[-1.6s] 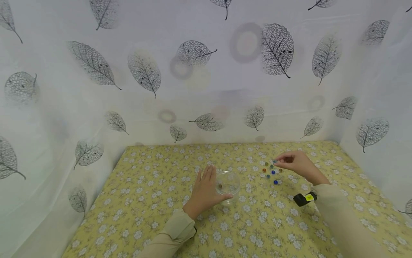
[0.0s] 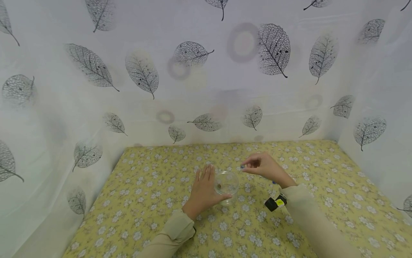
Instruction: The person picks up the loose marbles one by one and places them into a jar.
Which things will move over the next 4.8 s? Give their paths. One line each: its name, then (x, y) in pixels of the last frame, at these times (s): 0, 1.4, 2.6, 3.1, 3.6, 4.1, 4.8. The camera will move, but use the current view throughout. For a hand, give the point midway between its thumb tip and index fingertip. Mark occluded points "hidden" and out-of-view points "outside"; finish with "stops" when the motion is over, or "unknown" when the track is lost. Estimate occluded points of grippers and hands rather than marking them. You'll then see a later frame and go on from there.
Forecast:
pale blue clear marble: (243, 166) (231, 188) stops
right hand: (241, 169) (233, 173) (247, 167) (261, 165) (268, 169) (271, 174) (273, 179)

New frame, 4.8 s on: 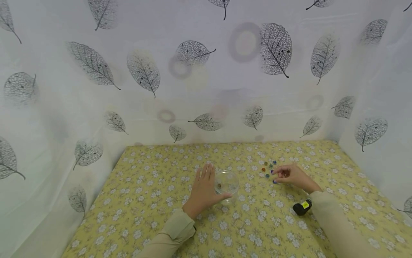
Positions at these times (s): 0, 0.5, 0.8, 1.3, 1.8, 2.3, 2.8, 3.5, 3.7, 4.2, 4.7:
bright cobalt blue marble: (275, 181) (275, 181) (275, 181) (275, 181) (275, 181) (275, 181) (278, 181) (278, 177) (276, 173) (270, 166) (259, 162)
right hand: (274, 179) (273, 181) (273, 182) (273, 183) (273, 183) (274, 183) (277, 183) (277, 180) (275, 176) (269, 169) (258, 164)

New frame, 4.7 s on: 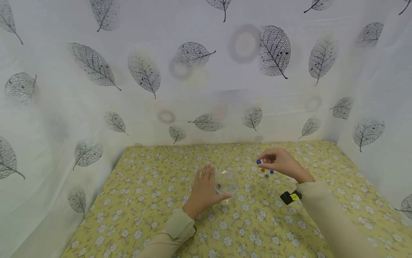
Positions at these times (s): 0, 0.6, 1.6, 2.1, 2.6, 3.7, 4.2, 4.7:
bright cobalt blue marble: (259, 162) (246, 162) (237, 167) (233, 172) (231, 186) stops
right hand: (257, 164) (245, 165) (235, 169) (232, 171) (233, 171) (248, 164) (258, 160) (265, 160)

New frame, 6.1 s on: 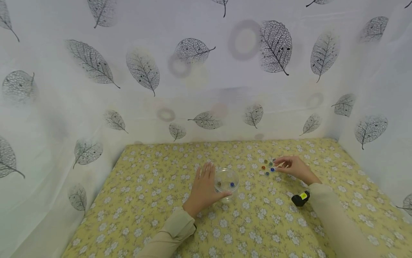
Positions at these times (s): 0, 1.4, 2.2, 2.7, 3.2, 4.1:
right hand: (275, 167) (272, 172) (273, 175) (274, 176) (274, 176) (271, 165)

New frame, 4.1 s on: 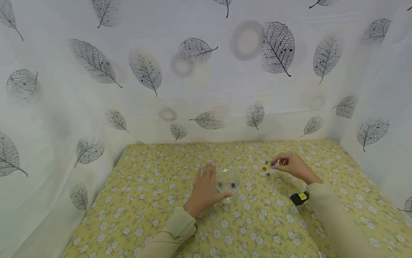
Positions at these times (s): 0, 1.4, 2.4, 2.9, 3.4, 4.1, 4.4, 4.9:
blue glass marble: (273, 164) (251, 159) (238, 165) (228, 190) stops
right hand: (272, 166) (249, 161) (236, 167) (233, 170) (235, 169) (249, 164) (258, 160) (271, 157)

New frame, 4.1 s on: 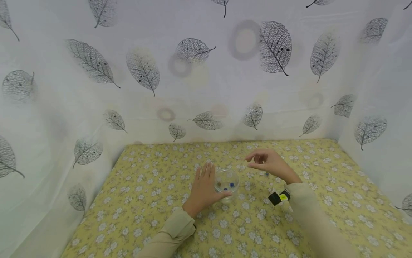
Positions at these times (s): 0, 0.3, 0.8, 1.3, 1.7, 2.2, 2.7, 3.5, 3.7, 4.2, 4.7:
right hand: (247, 163) (256, 160) (269, 157) (276, 160) (277, 163) (278, 167) (277, 170) (277, 170) (278, 170) (278, 170) (281, 166)

